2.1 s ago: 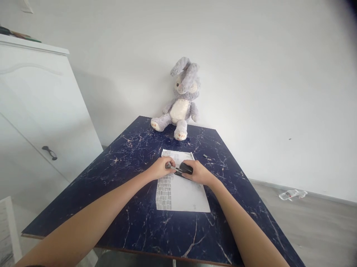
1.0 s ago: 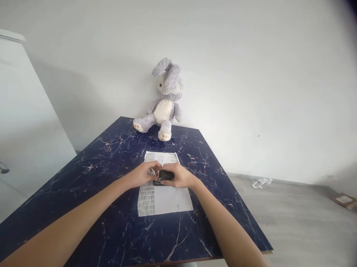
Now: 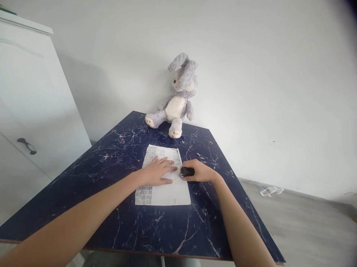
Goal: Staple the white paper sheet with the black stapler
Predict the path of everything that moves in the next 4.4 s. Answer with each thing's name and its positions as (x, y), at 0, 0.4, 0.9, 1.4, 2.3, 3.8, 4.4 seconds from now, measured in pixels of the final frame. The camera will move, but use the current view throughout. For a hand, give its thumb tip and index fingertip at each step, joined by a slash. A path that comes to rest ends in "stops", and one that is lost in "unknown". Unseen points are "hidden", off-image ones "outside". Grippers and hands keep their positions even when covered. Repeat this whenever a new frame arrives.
black stapler: (187, 173) (181, 173) (188, 174) (192, 170) (192, 170) (193, 179) (187, 174)
white printed paper sheet: (163, 176) (163, 176) (163, 176) (163, 176) (163, 176) (158, 170) (159, 170)
left hand: (173, 183)/(178, 169) (173, 182)/(176, 169) (172, 183)/(176, 169) (172, 183)/(176, 169) (171, 181)/(177, 171) (176, 190)/(183, 175) (180, 190)/(182, 172)
right hand: (183, 181)/(182, 176) (180, 158)/(179, 159) (185, 179)/(186, 176) (193, 173)/(197, 171) (198, 173)/(198, 170) (199, 183)/(198, 178) (189, 180)/(191, 176)

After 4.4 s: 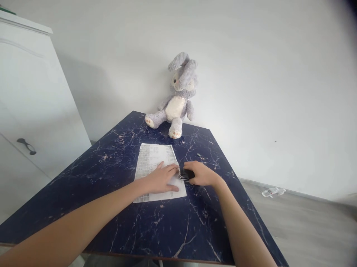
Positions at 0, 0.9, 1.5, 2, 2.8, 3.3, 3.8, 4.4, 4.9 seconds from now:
black stapler: (187, 175) (187, 176) (168, 171) (203, 201) (177, 192) stops
white printed paper sheet: (159, 171) (158, 174) (158, 174) (190, 195) (162, 187) (173, 187) (158, 183) (136, 178) (134, 177)
left hand: (181, 192)/(183, 173) (179, 195)/(181, 169) (150, 142)/(149, 148) (157, 146)/(154, 153) (128, 134)/(126, 137) (134, 136)/(132, 140) (130, 134)/(128, 139) (115, 133)/(110, 142) (121, 137)/(114, 144)
right hand: (190, 181)/(191, 177) (182, 168)/(185, 174) (171, 174)/(168, 165) (203, 194)/(200, 183) (167, 155)/(172, 148) (189, 154)/(196, 149) (155, 148)/(164, 143) (143, 147)/(146, 140) (157, 146)/(152, 146)

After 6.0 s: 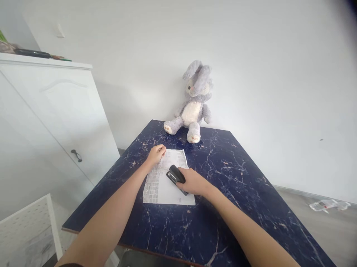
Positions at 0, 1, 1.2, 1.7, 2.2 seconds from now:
black stapler: (177, 179) (182, 177) (182, 177) (177, 160) (183, 166)
left hand: (166, 148)/(165, 154) (171, 148)/(175, 152) (168, 145)/(174, 152) (168, 145)/(174, 151) (158, 141)/(158, 147)
right hand: (180, 184)/(179, 179) (194, 183)/(189, 182) (189, 185)/(186, 181) (185, 166)/(176, 159) (185, 170)/(185, 167)

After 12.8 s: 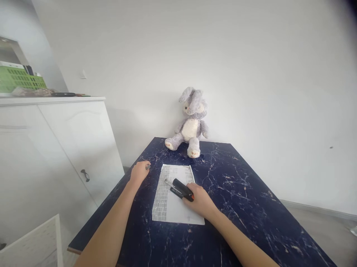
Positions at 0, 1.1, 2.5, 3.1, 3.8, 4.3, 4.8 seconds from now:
black stapler: (182, 191) (186, 198) (187, 182) stops
left hand: (148, 170)/(151, 166) (191, 187)/(189, 182) (175, 184)/(178, 179) (178, 189)/(179, 187) (178, 184)/(178, 184) (178, 188)/(178, 185) (178, 188)/(179, 184)
right hand: (188, 199)/(190, 197) (190, 190)/(187, 181) (194, 190)/(188, 181) stops

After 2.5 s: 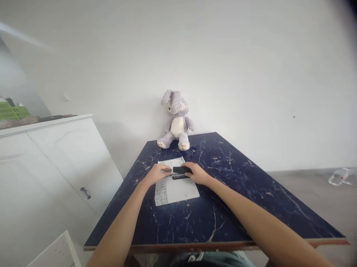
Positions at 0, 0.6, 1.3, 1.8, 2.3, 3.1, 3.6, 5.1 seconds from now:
black stapler: (181, 172) (182, 175) (182, 175) (182, 175) (181, 175) (184, 173) (181, 173) (189, 178)
left hand: (171, 176)/(173, 171) (174, 179)/(174, 178) (173, 175)/(173, 175) (174, 179)/(173, 176) (174, 178)/(174, 176) (170, 180)/(170, 179) (175, 177)/(173, 170) (172, 186)/(176, 174)
right hand: (187, 177)/(181, 171) (188, 176)/(182, 170) (188, 176)/(182, 170) (188, 176)/(182, 170) (188, 176)/(182, 170) (188, 173)/(184, 168) (186, 172)/(182, 168) (196, 181)/(189, 177)

